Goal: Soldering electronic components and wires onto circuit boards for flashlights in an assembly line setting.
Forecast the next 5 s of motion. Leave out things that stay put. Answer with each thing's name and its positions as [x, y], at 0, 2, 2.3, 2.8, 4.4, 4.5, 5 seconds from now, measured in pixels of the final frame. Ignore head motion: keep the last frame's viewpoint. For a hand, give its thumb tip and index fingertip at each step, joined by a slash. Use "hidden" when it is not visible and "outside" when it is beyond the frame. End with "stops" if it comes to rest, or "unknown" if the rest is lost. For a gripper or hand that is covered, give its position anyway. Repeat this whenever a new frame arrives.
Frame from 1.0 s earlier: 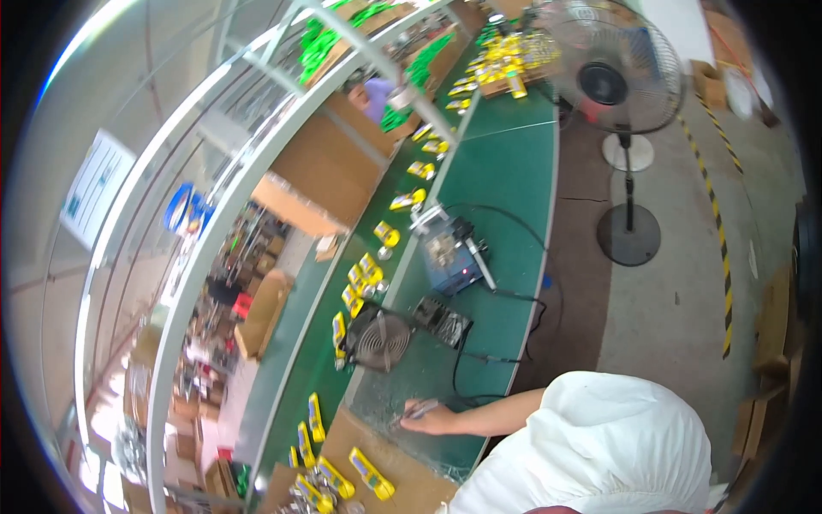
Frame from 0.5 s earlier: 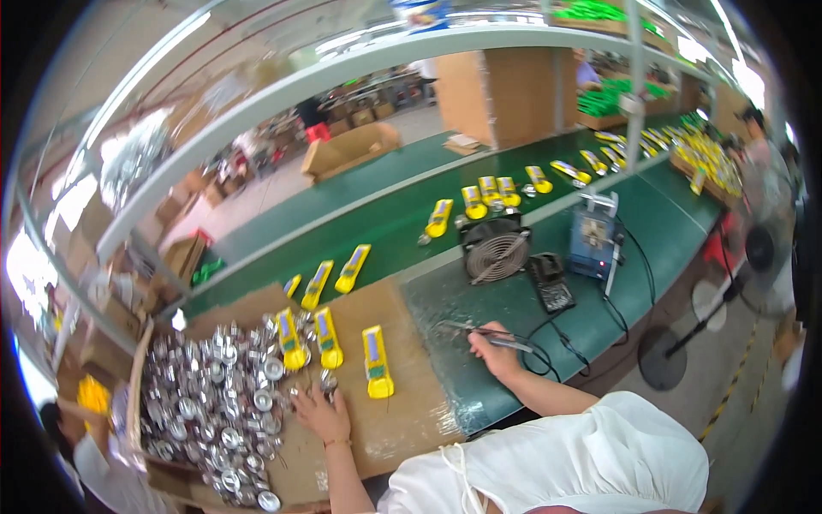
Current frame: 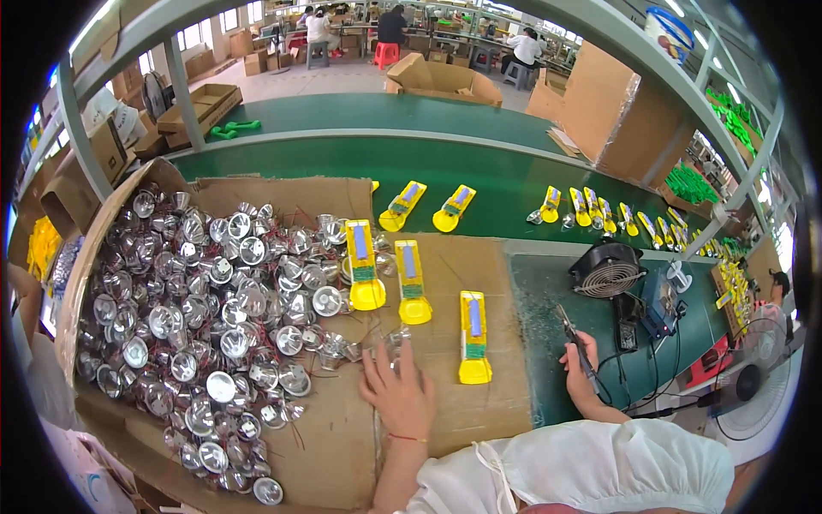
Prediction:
soldering iron: [579, 350] [581, 370] [567, 392] stops
silver LED reflector with wires: hidden [439, 364] [496, 402] hidden hidden hidden hidden
left hand: [422, 372]/[404, 343] [403, 351]/[400, 350] [473, 386]/[467, 388] [477, 378]/[472, 383] stops
right hand: [571, 344]/[574, 333] [567, 366]/[569, 353] [551, 394]/[555, 388] [546, 394]/[549, 389] stops

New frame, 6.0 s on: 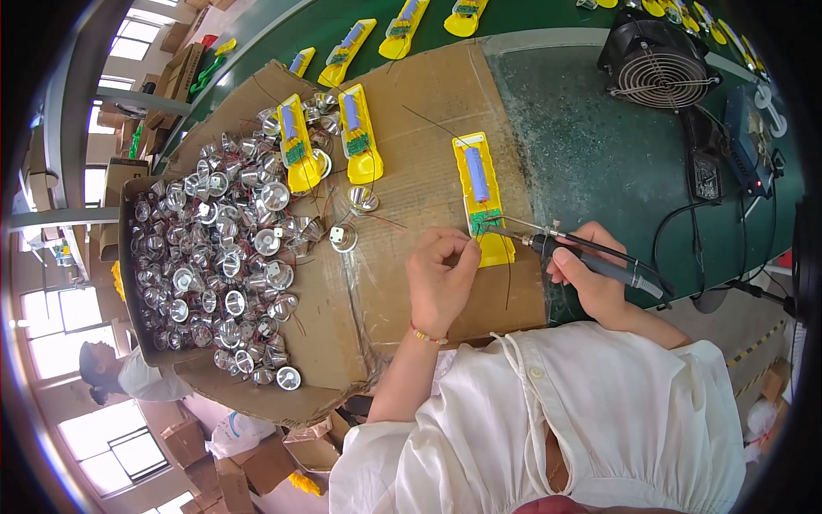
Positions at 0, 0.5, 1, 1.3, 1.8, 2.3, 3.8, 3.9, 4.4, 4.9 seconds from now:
soldering iron: [591, 260] [604, 258] [637, 223] [632, 223] [629, 216] [638, 204] [612, 266] [601, 272] [582, 274] [566, 293]
yellow flashlight housing: [482, 199] [482, 195] [510, 130] [563, 3] stops
yellow flashlight housing: [466, 13] [466, 13] [466, 13] outside [480, 50] [471, 205] stops
silver LED reflector with wires: hidden hidden [492, 212] [529, 19] stops
silver LED reflector with wires: [343, 238] [343, 238] [343, 238] [343, 238] [343, 238] hidden [451, 287] stops
left hand: [471, 243]/[472, 246] [467, 241]/[466, 247] [478, 181]/[473, 187] [505, 4]/outside [454, 70]/[461, 53] [388, 228]/[376, 217] [449, 246]/[448, 247] [460, 250]/[457, 250] [470, 249]/[464, 250] [470, 248]/[463, 250]
right hand: [559, 247]/[563, 246] [567, 243]/[572, 238] [613, 208]/[617, 209] [606, 206]/[613, 205] [608, 206]/[611, 203] [622, 190]/[621, 190] [584, 256]/[590, 247] [567, 267]/[577, 255] [549, 266]/[559, 261] [539, 287]/[548, 274]

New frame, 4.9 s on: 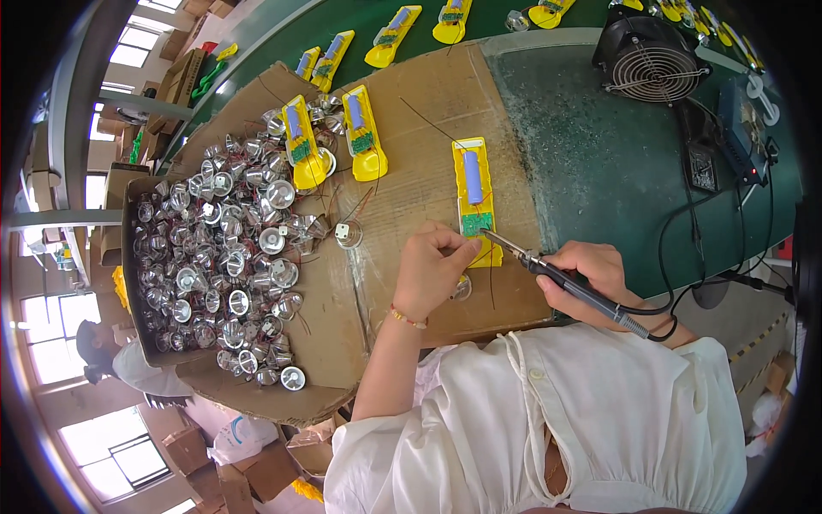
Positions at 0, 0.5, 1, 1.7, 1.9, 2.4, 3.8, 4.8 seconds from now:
soldering iron: [572, 284] [599, 266] [585, 273] [601, 264] [604, 263] [599, 269] [633, 230] [625, 207]
yellow flashlight housing: [475, 203] [475, 203] [475, 203] [475, 203] [475, 203] [475, 203] [520, 96] outside
silver LED reflector with wires: [460, 288] [460, 287] [460, 287] [459, 287] [464, 288] [465, 287] [515, 166] [549, 18]
left hand: [475, 244]/[468, 247] [476, 240]/[467, 246] [476, 240]/[468, 247] [473, 241]/[465, 247] [468, 248]/[457, 242] [464, 251]/[457, 252] [491, 136]/[487, 139] [265, 123]/[248, 129]
right hand: [545, 278]/[553, 265] [568, 260]/[574, 250] [551, 266]/[559, 255] [574, 259]/[577, 249] [577, 258]/[582, 249] [566, 258]/[570, 248] [600, 209]/[606, 209] [608, 197]/[611, 197]

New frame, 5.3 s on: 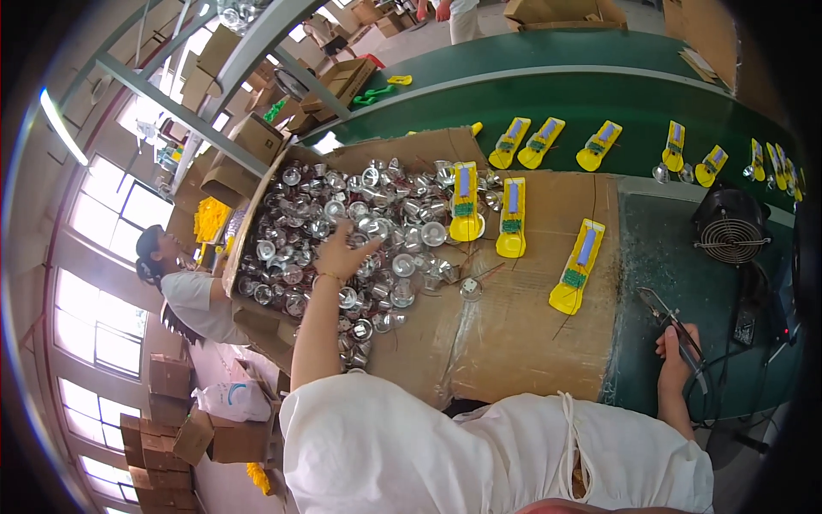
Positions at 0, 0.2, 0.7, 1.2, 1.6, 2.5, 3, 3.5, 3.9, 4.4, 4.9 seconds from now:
soldering iron: [681, 337] [680, 337] [688, 339] [677, 348] [676, 346] [675, 349] [675, 347] [678, 349] [676, 346] [674, 352] [646, 359]
silver LED reflector with wires: [470, 288] [470, 288] [470, 288] [470, 288] [515, 269] [472, 293] stops
left hand: [377, 243]/[350, 223] [399, 268]/[378, 240] [463, 284]/[450, 256] [482, 303]/[480, 277] [510, 291]/[511, 269] [525, 265]/[523, 256] [557, 309]/[552, 311] [549, 310]/[546, 310] [513, 301]/[503, 305] [548, 313]/[544, 313] [558, 314]/[555, 313]
right hand: [672, 325]/[671, 327] [670, 323]/[670, 325] [679, 324]/[675, 330] [663, 331]/[666, 334] [665, 332]/[666, 333] [665, 335]/[665, 337] [665, 336]/[665, 337] [666, 336]/[667, 337] [667, 335]/[667, 334] [662, 341]/[664, 340] [624, 344]/[628, 342]

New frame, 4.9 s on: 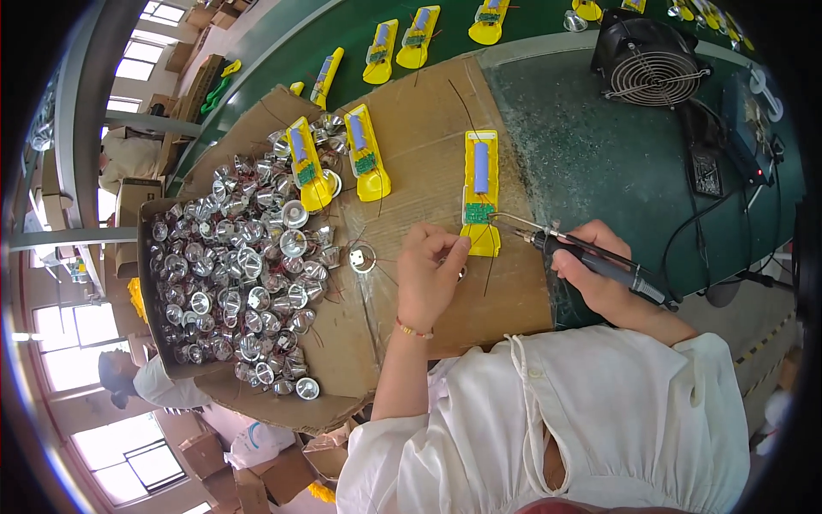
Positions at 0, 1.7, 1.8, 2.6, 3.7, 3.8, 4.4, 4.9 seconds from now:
soldering iron: [595, 260] [599, 263] [599, 261] [585, 265] [643, 236] [641, 235] [627, 240] [625, 241]
yellow flashlight housing: [480, 193] [480, 193] [480, 193] [480, 193] [497, 164] [504, 152] [592, 1] [592, 1]
yellow flashlight housing: [489, 19] [489, 19] [489, 19] [489, 19] [489, 19] [489, 19] [489, 19] [520, 0]
yellow flashlight housing: [417, 36] [417, 36] [417, 36] [417, 36] [417, 36] [417, 36] [417, 36] outside
silver LED reflector with wires: [461, 272] [451, 274] [453, 276] [458, 273] [495, 259] [502, 244] [568, 16] [568, 16]
left hand: [464, 240]/[462, 240] [454, 239]/[453, 229] [453, 238]/[454, 231] [476, 237]/[470, 236] [465, 226]/[460, 230] [465, 211]/[460, 215] outside [480, 36]/[477, 37]
right hand: [558, 252]/[565, 245] [568, 251]/[574, 247] [568, 251]/[574, 247] [549, 254]/[558, 249] [615, 224]/[621, 220] [614, 224]/[620, 220] [599, 232]/[613, 222] [599, 233]/[613, 222]

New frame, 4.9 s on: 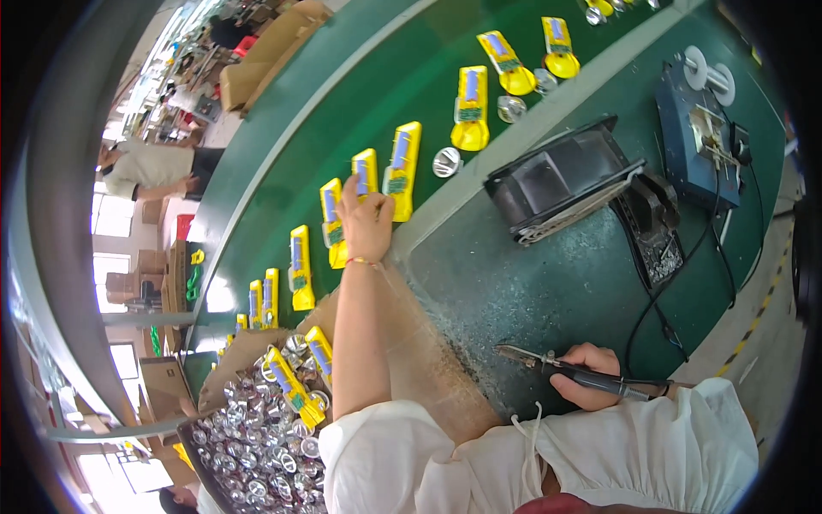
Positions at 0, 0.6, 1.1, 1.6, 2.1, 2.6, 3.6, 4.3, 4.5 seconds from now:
soldering iron: [581, 374] [588, 342] [594, 365] [548, 404] [549, 399] [550, 401] [545, 396] [569, 383] [577, 364]
yellow flashlight housing: [402, 171] [433, 362] [435, 370] stops
yellow flashlight housing: [365, 180] [374, 363] stops
left hand: [391, 197]/[390, 197] [425, 403]/[414, 398] [385, 429]/[381, 428] [439, 401]/[437, 403] [449, 401]/[444, 400] stops
right hand: [553, 376]/[565, 361] [570, 342]/[576, 335] [565, 361]/[569, 350] [512, 408]/[523, 396] [514, 400]/[523, 389] [513, 404]/[524, 394] [508, 399]/[515, 389] [540, 386]/[550, 375] [552, 366]/[561, 355]

